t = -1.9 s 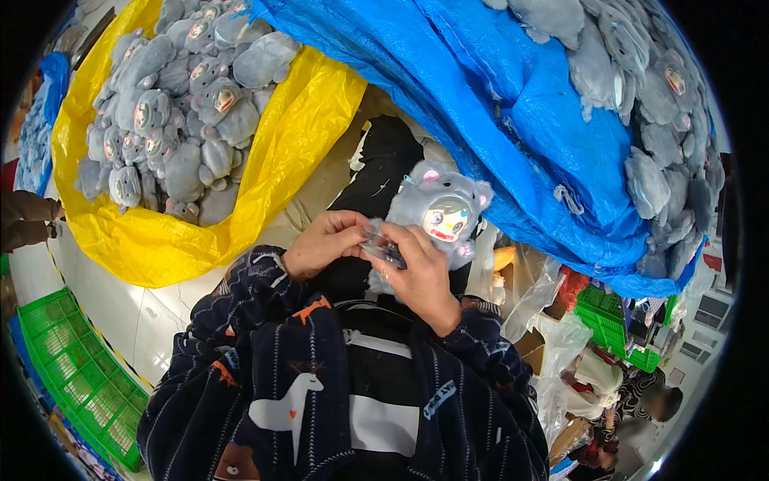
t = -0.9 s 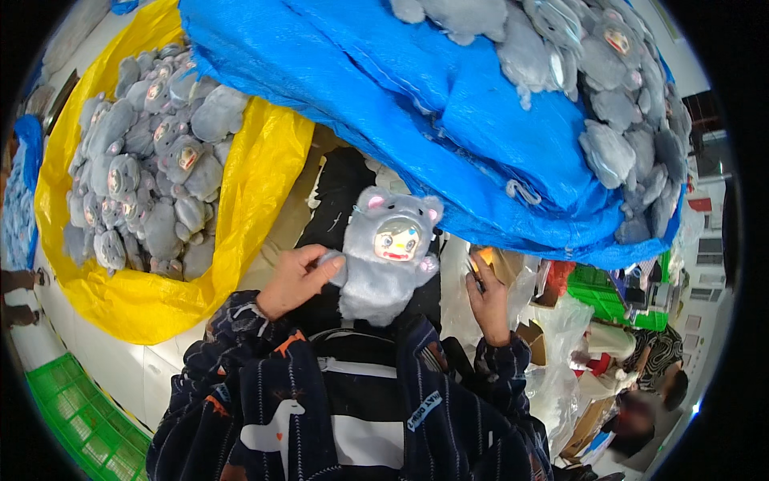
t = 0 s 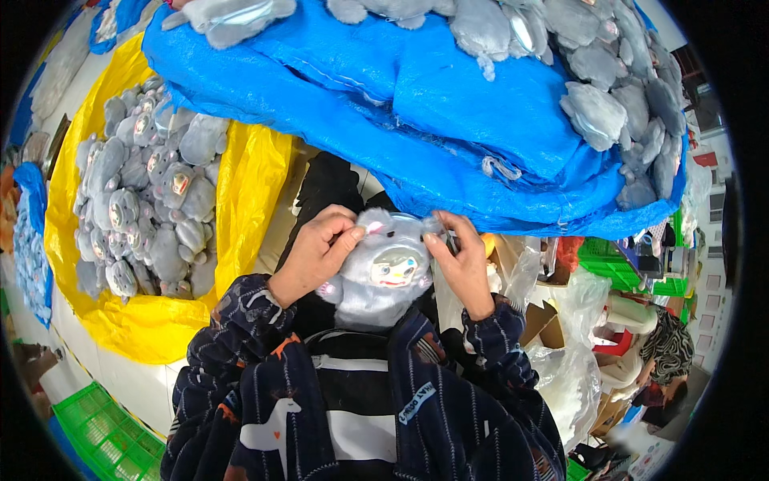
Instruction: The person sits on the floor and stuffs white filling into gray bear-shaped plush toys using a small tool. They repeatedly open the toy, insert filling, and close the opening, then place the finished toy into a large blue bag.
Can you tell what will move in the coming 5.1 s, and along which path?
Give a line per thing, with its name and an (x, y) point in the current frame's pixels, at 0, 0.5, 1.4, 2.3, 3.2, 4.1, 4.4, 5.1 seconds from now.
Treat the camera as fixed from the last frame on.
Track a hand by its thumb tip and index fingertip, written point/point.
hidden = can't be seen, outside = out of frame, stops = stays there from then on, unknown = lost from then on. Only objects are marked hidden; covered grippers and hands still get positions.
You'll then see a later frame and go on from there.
gray bear plush toy: (384, 272) (384, 272) (365, 280) (368, 277) (376, 268) stops
small metal thread snips: (447, 233) (452, 227) (362, 243) (356, 239) (473, 255) (415, 247) (418, 246) (411, 232)
left hand: (360, 234)/(354, 236) (354, 236)/(355, 233) (338, 241)/(341, 243) (336, 240)/(335, 235) (372, 245)/(374, 229) (383, 260)/(374, 220) (383, 260)/(377, 224) (376, 220)/(376, 218)
right hand: (429, 233)/(439, 220) (431, 230)/(434, 229) (375, 255)/(377, 228) (370, 250)/(366, 231) (458, 252)/(455, 257) (412, 256)/(419, 228) (406, 249)/(412, 224) (413, 243)/(410, 228)

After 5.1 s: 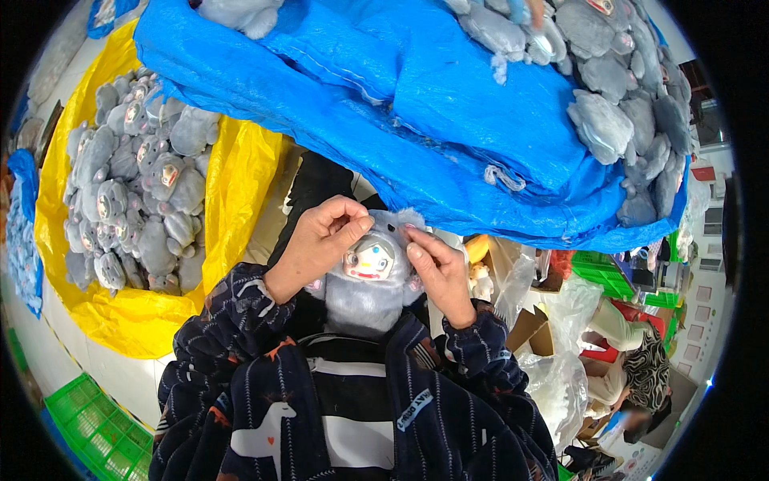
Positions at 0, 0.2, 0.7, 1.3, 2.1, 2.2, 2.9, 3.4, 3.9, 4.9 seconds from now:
gray bear plush toy: (368, 274) (367, 275) (365, 276) (383, 270) (379, 262) (382, 260) (367, 277) (367, 278) (368, 272) (401, 251)
small metal thread snips: (405, 238) (398, 240) (385, 234) (436, 216) (431, 238) (434, 242) (406, 261) (399, 250) (546, 261) (649, 266)
left hand: (369, 225)/(368, 223) (370, 227)/(370, 225) (364, 220)/(365, 220) (385, 239)/(376, 202) (392, 270)/(387, 228) (394, 270)/(390, 226) (372, 283)/(367, 227) (381, 285)/(373, 229) (365, 279)/(360, 225) (366, 235)/(368, 209)
right hand: (406, 250)/(404, 233) (398, 259)/(402, 234) (393, 251)/(396, 230) (415, 212)/(420, 205) (411, 242)/(417, 242) (413, 244)/(420, 244) (400, 267)/(405, 242) (392, 262)/(393, 236) (413, 227)/(410, 235) (649, 254)/(645, 251)

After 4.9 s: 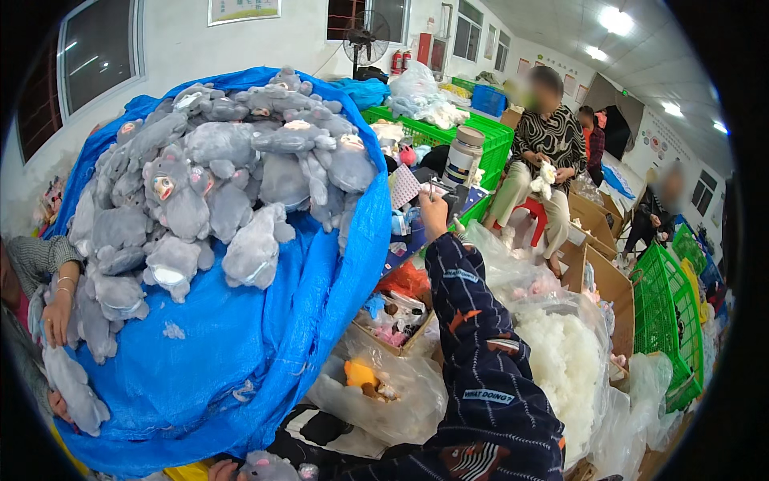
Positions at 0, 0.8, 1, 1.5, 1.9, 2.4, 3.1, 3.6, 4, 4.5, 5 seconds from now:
gray bear plush toy: (269, 470) outside stops
small metal thread snips: (434, 192) (314, 311) (266, 367) (201, 373) (359, 356) (495, 312) (360, 387) (219, 427) (193, 431) (165, 388) (210, 444)
sheet of red stickers: (404, 186) (239, 295) (207, 359) (210, 410) (222, 454) (199, 432) (260, 444) (244, 458) (231, 457) (197, 434) (225, 471)
left hand: (249, 480)/(237, 468) (246, 407)/(235, 377) (216, 411)/(213, 388) (186, 435)/(186, 423) (184, 442)/(185, 433) (195, 438)/(185, 423) (220, 429)/(220, 426) (206, 447)/(214, 444) (187, 444)/(193, 439) (150, 425)/(158, 424) (113, 398)/(122, 397)
right hand: (420, 192)/(417, 194) (294, 322)/(274, 308) (250, 379)/(234, 369) (197, 385)/(192, 371) (204, 434)/(193, 425) (480, 313)/(475, 314) (252, 415)/(230, 391) (215, 445)/(218, 435) (193, 447)/(193, 435) (160, 412)/(152, 379) (205, 465)/(203, 459)

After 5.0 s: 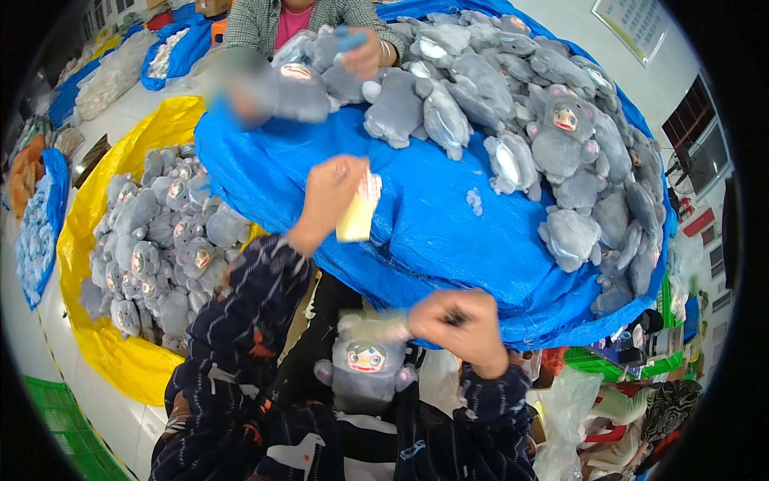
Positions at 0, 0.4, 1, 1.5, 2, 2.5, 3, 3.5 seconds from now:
small metal thread snips: (454, 317) (568, 273) (574, 281) (572, 254) (421, 340) (392, 348) (384, 345) (367, 341)
sheet of red stickers: (390, 327) (532, 247) (538, 263) (518, 240) (495, 247) stops
small piece of red sticker sheet: (359, 208) (345, 138) (324, 129) hidden hidden hidden hidden hidden
left hand: (365, 165)/(370, 174) (333, 123)/(335, 117) (308, 124)/(308, 115) (314, 169)/(320, 155) (336, 346)/(338, 330) (357, 367)/(357, 330) stops
right hand: (414, 319)/(421, 314) (555, 256)/(554, 268) (558, 275)/(558, 275) (563, 248)/(575, 237) (404, 340)/(408, 336) (389, 353)/(388, 336) (376, 343)/(382, 335) (370, 349)/(373, 341)

